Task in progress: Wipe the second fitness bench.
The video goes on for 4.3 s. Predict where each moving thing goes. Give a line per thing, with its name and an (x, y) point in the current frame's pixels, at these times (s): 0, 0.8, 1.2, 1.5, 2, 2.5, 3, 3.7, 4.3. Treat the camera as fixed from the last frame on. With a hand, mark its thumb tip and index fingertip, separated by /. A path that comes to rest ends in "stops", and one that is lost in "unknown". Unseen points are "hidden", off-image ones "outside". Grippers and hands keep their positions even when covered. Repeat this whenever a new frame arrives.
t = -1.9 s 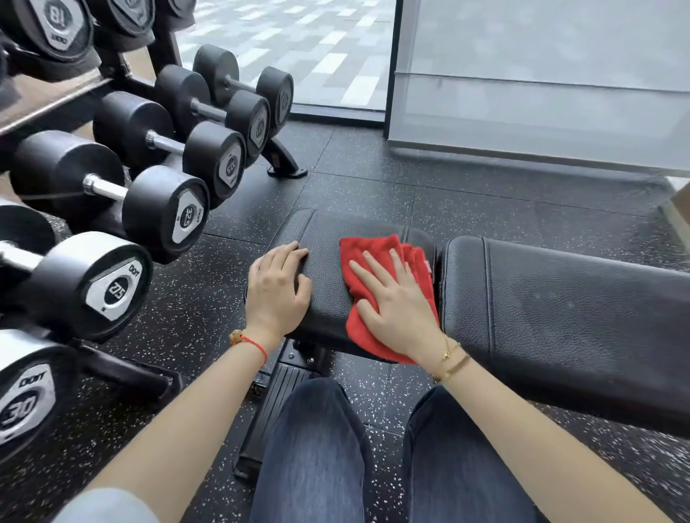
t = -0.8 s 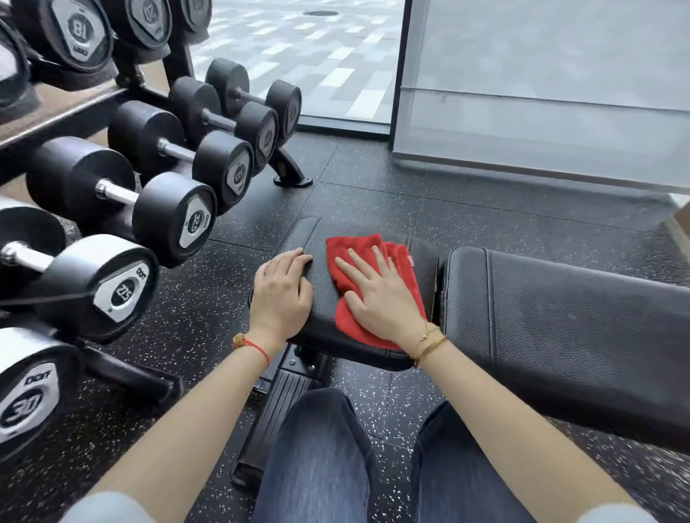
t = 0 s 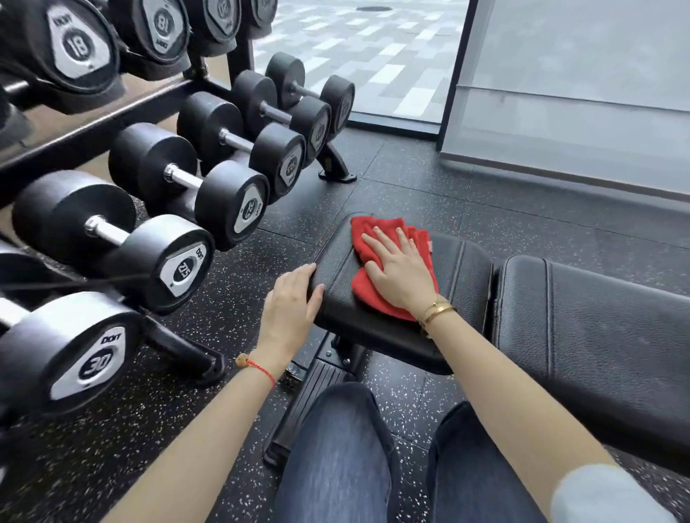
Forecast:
red towel: (392, 265) (426, 280) (453, 269) (451, 294) (518, 310) (564, 324) (598, 360) (649, 354) (685, 355)
left hand: (319, 289)/(310, 267) (347, 283)/(340, 261) (384, 281)/(377, 264) (384, 282)/(376, 265) (423, 281)/(423, 259) (458, 296)/(457, 273) (458, 297)/(458, 273) (543, 328)/(542, 303) (544, 330)/(543, 307)
right hand: (368, 261)/(365, 233) (394, 275)/(395, 243) (428, 262)/(433, 235) (440, 290)/(429, 261) (500, 311)/(502, 279) (546, 320)/(549, 286) (578, 354)/(587, 316) (620, 345)/(630, 310) (664, 342)/(674, 313)

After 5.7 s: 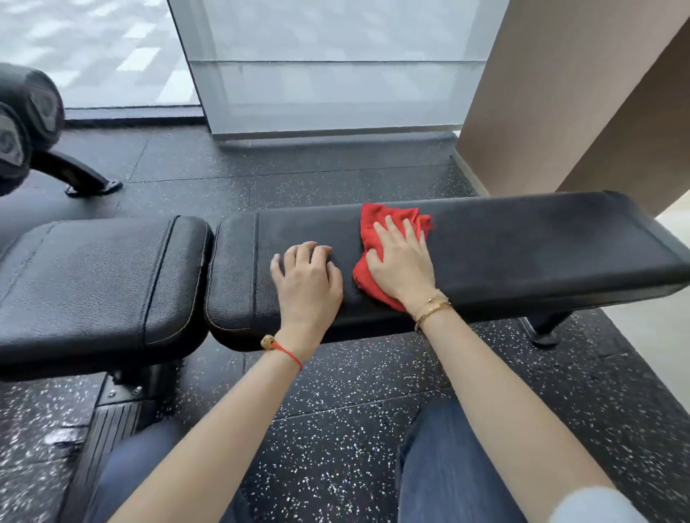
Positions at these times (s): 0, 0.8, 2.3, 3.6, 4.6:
red towel: (390, 253) (418, 240) (488, 265) (502, 246) (550, 236)
left hand: (327, 267)/(326, 256) (330, 271)/(333, 258) (409, 262)/(405, 250) (406, 265)/(401, 249) (459, 256)/(453, 238)
right hand: (372, 249)/(379, 221) (396, 241)/(390, 213) (467, 264)/(457, 234) (480, 243)/(472, 216) (530, 230)/(523, 207)

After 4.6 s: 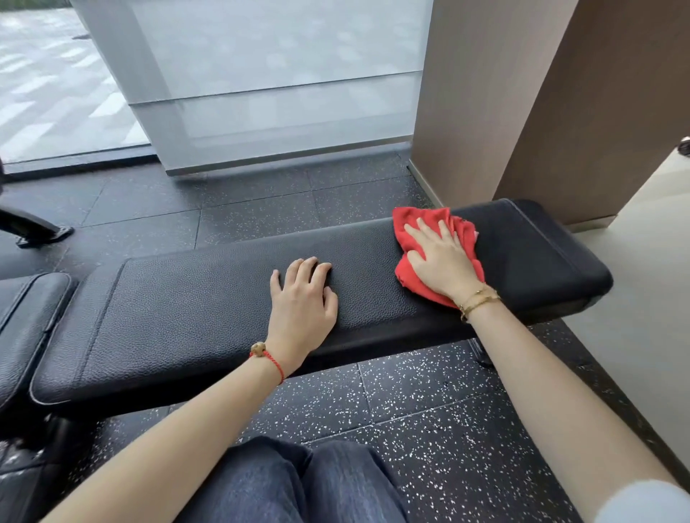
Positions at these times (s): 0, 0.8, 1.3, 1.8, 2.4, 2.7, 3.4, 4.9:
red towel: (437, 254) (434, 251) (461, 251) (309, 266) (312, 286) (244, 269) (308, 272) (297, 292)
left hand: (326, 290)/(325, 269) (326, 290)/(325, 269) (325, 291)/(323, 268) (229, 301)/(229, 277) (150, 328)/(149, 309) (153, 329)/(150, 309) (151, 329)/(149, 308) (235, 312)/(233, 292)
right hand: (413, 251)/(409, 225) (409, 249)/(403, 223) (437, 245)/(436, 219) (283, 270)/(275, 242) (287, 289)/(274, 258) (213, 274)/(206, 247) (279, 274)/(274, 245) (293, 286)/(307, 259)

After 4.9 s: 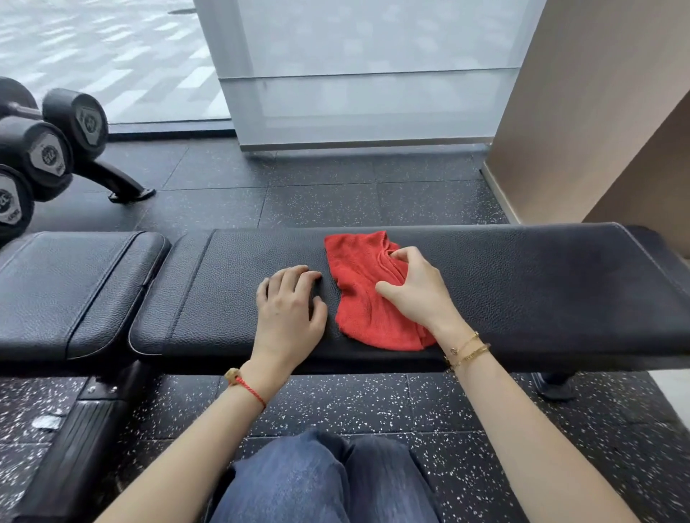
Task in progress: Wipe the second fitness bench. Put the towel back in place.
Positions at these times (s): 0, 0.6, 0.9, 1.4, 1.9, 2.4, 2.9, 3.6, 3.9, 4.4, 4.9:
red towel: (377, 291) (386, 218) outside hidden hidden hidden hidden hidden hidden hidden hidden
left hand: (315, 301)/(314, 280) (273, 203)/(282, 187) outside unknown
right hand: (375, 285)/(392, 259) (390, 207)/(402, 182) outside unknown

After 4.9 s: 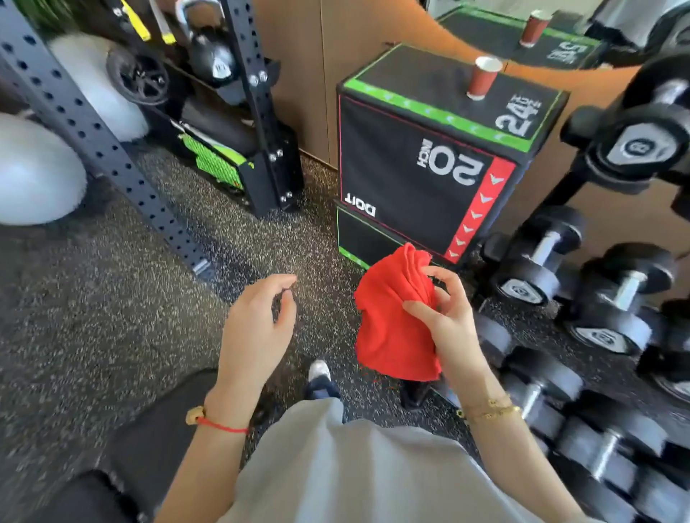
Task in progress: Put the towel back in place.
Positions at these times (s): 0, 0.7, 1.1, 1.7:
red towel: (397, 315) (352, 143) (380, 79) (394, 71)
left hand: (286, 296)/(293, 277) (289, 119)/(297, 113) (330, 57)/(336, 55) (361, 49)/(367, 47)
right hand: (403, 306)/(418, 272) (356, 137)/(372, 120) (384, 77)/(398, 57) (398, 69)/(409, 58)

